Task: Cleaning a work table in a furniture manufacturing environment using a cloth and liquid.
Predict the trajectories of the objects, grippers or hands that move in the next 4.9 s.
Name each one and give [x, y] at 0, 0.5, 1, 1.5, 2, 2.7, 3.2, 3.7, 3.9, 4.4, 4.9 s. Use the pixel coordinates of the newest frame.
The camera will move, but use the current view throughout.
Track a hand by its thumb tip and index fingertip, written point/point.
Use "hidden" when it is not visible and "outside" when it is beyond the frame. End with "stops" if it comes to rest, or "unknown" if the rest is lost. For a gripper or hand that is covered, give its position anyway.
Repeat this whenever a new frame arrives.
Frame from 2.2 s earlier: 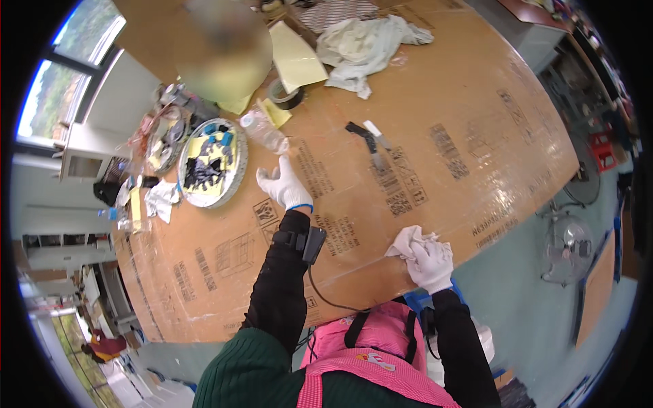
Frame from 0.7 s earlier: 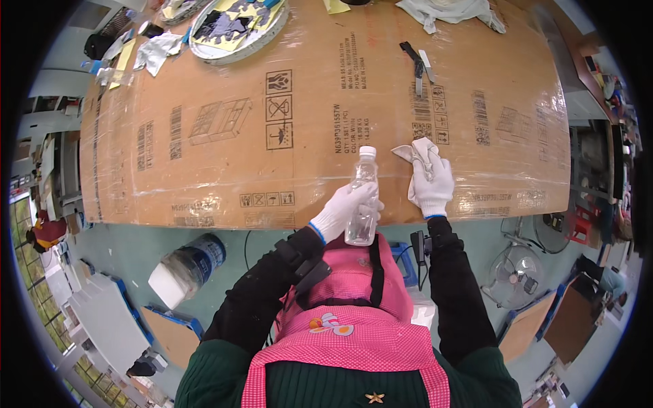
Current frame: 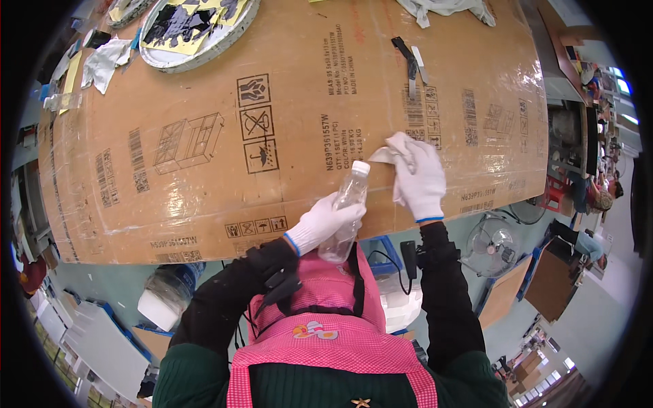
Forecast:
clear plastic bottle with white cap: [345, 213] [319, 230] [306, 198] [305, 187] [350, 63] [339, 95] [328, 126] [323, 131] [315, 109] [310, 107] [314, 91]
small white wiping cloth: [397, 156] [366, 164] [364, 138] [292, 97] [377, 58] [336, 31] [322, 16] [347, 26] [336, 17] [339, 23] [351, 54]
left hand: [361, 208]/[357, 205] [320, 256]/[316, 217] [314, 219]/[313, 193] [324, 205]/[312, 176] [347, 44]/[358, 52] [333, 73]/[351, 86] [340, 139]/[328, 121] [341, 149]/[323, 121] [334, 126]/[317, 104] [325, 110]/[315, 97] [314, 78]/[317, 80]
right hand: [395, 159]/[405, 144] [364, 174]/[365, 159] [367, 141]/[368, 129] [298, 106]/[292, 100] [366, 72]/[369, 60] [337, 24]/[334, 13] [327, 23]/[320, 14] [341, 34]/[339, 27] [336, 25]/[331, 18] [339, 32]/[330, 23] [351, 60]/[345, 49]

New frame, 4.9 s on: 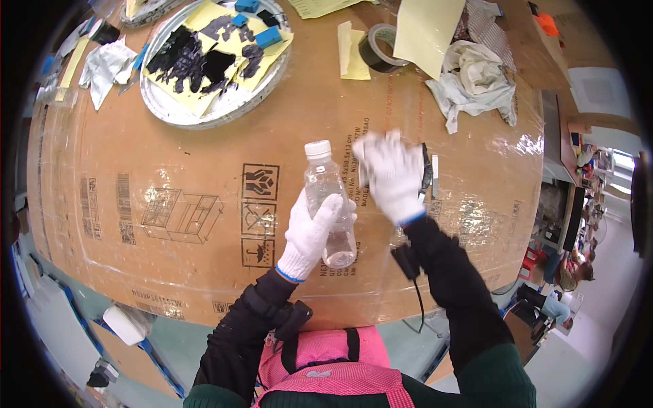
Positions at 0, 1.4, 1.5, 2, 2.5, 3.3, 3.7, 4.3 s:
clear plastic bottle with white cap: [330, 206] [434, 229] [436, 234] [447, 207] [431, 248] [406, 274] [422, 252] [410, 272]
small white wiping cloth: [374, 156] [463, 145] [465, 148] [463, 129] [457, 147] [442, 152] [463, 179] [462, 158]
left hand: [334, 195]/[334, 184] [442, 249]/[436, 220] [446, 251]/[439, 225] [460, 201]/[449, 196] [435, 230]/[431, 238] [414, 288]/[411, 262] [423, 228]/[431, 244] [417, 250]/[417, 266]
right hand: [372, 162]/[370, 149] [458, 151]/[460, 139] [460, 153]/[463, 140] [459, 133]/[459, 127] [461, 134]/[457, 130] [441, 157]/[439, 145] [465, 169]/[470, 162] [465, 143]/[467, 141]

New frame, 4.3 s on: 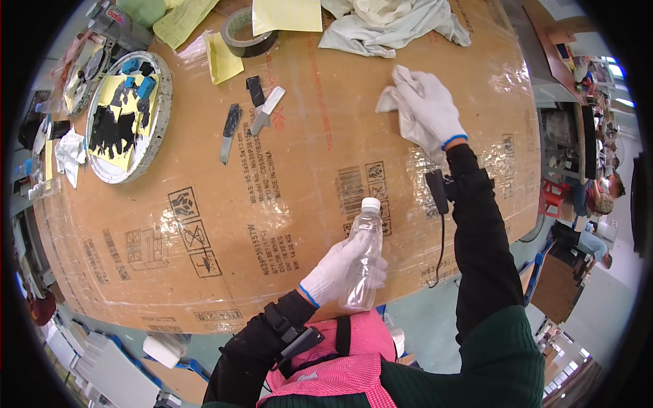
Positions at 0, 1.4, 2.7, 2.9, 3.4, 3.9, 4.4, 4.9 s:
clear plastic bottle with white cap: [362, 255] [307, 263] [287, 265] [281, 265] [283, 254] [335, 219] [323, 228] [341, 255]
small white wiping cloth: [405, 105] [383, 117] [328, 143] [328, 173] [350, 201] [380, 123] stops
left hand: [361, 230]/[375, 245] [316, 288]/[311, 246] [301, 285]/[288, 246] [296, 285]/[283, 248] [286, 257]/[287, 229] [329, 193]/[346, 203] [307, 202]/[332, 210] [335, 232]/[352, 241]
right hand: [398, 86]/[408, 83] [377, 102]/[386, 98] [316, 136]/[317, 125] [314, 176]/[312, 164] [311, 237]/[297, 225] [374, 110]/[383, 102] stops

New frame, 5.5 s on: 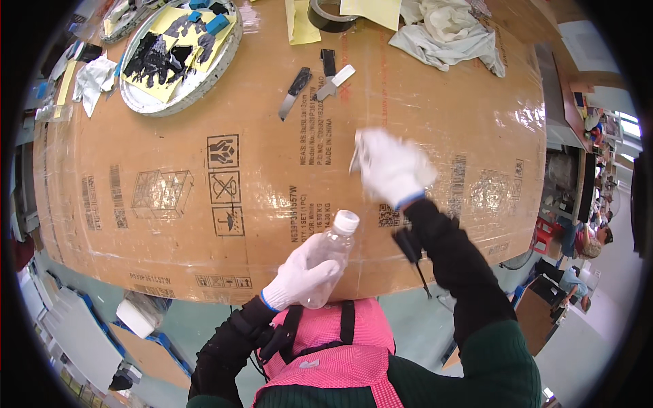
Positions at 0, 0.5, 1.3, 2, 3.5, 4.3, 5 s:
clear plastic bottle with white cap: [328, 258] [308, 263] [279, 255] [236, 279] [232, 232] [159, 258] [189, 274]
small white wiping cloth: [377, 155] [375, 189] [365, 155] [226, 136] [305, 182] [231, 202] [219, 148]
left hand: [334, 266]/[336, 241] [311, 285]/[312, 244] [285, 280]/[284, 238] [229, 290]/[249, 256] [218, 203]/[245, 215] [157, 263]/[163, 236] [200, 296]/[189, 256]
right hand: [363, 155]/[364, 146] [359, 193]/[356, 181] [354, 145]/[362, 136] [213, 135]/[210, 124] [301, 176]/[299, 166] [221, 205]/[215, 193] [204, 134]/[214, 126]

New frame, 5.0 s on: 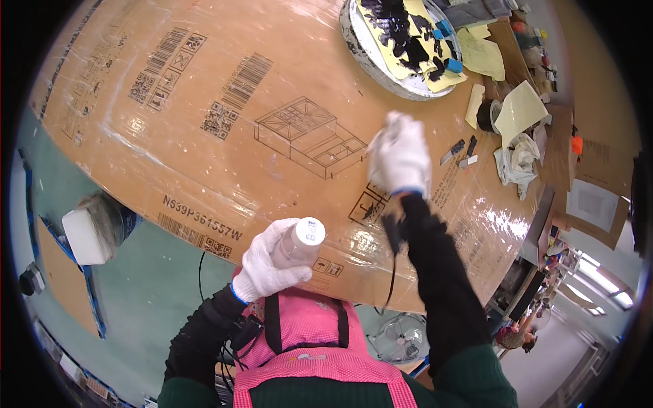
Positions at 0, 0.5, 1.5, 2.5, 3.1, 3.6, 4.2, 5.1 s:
clear plastic bottle with white cap: [296, 245] [294, 220] [365, 172] [331, 212] [318, 237] [311, 234] [298, 237] [282, 252]
small white wiping cloth: [388, 146] [359, 139] [402, 149] [373, 104] [370, 153] [363, 132] [365, 103] [346, 181]
left hand: [309, 275]/[301, 224] [309, 247]/[302, 203] [354, 141]/[374, 155] [341, 231]/[344, 206] [327, 260]/[326, 223] [320, 260]/[319, 223] [307, 260]/[309, 225] [288, 269]/[293, 241]
right hand: [387, 126]/[391, 124] [349, 130]/[355, 119] [396, 143]/[397, 130] [360, 96]/[357, 85] [361, 150]/[356, 136] [355, 128]/[350, 114] [354, 93]/[354, 80] [333, 179]/[337, 160]

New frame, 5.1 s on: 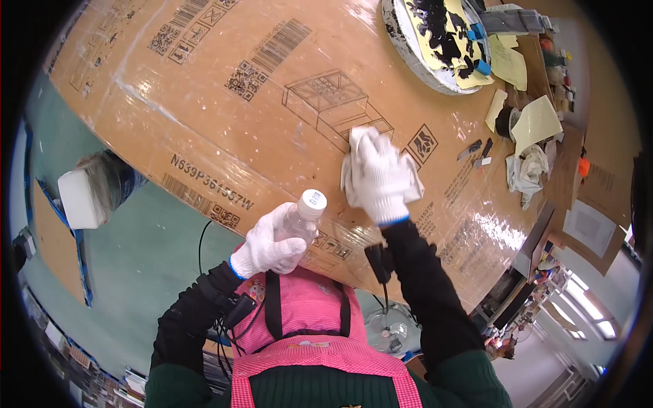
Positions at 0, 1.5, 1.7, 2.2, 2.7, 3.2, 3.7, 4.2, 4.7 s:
clear plastic bottle with white cap: [298, 226] [317, 270] [315, 271] [303, 262] [308, 259] [282, 279] [241, 238] [266, 215] [258, 234]
small white wiping cloth: [369, 163] [349, 149] [391, 162] [380, 164] [355, 142] [327, 135] [356, 162] [364, 157] [366, 157]
left hand: [304, 244]/[309, 217] [327, 282]/[336, 259] [315, 294]/[325, 266] [305, 282]/[322, 252] [305, 284]/[323, 252] [275, 309]/[301, 267] [219, 214]/[257, 213] [240, 187]/[282, 191] [234, 207]/[272, 210]
right hand: [356, 160]/[363, 141] [327, 150]/[321, 134] [378, 161]/[376, 149] [368, 162]/[368, 148] [346, 128]/[346, 109] [319, 130]/[310, 109] [348, 152]/[347, 135] [364, 147]/[364, 131] [365, 147]/[364, 131]

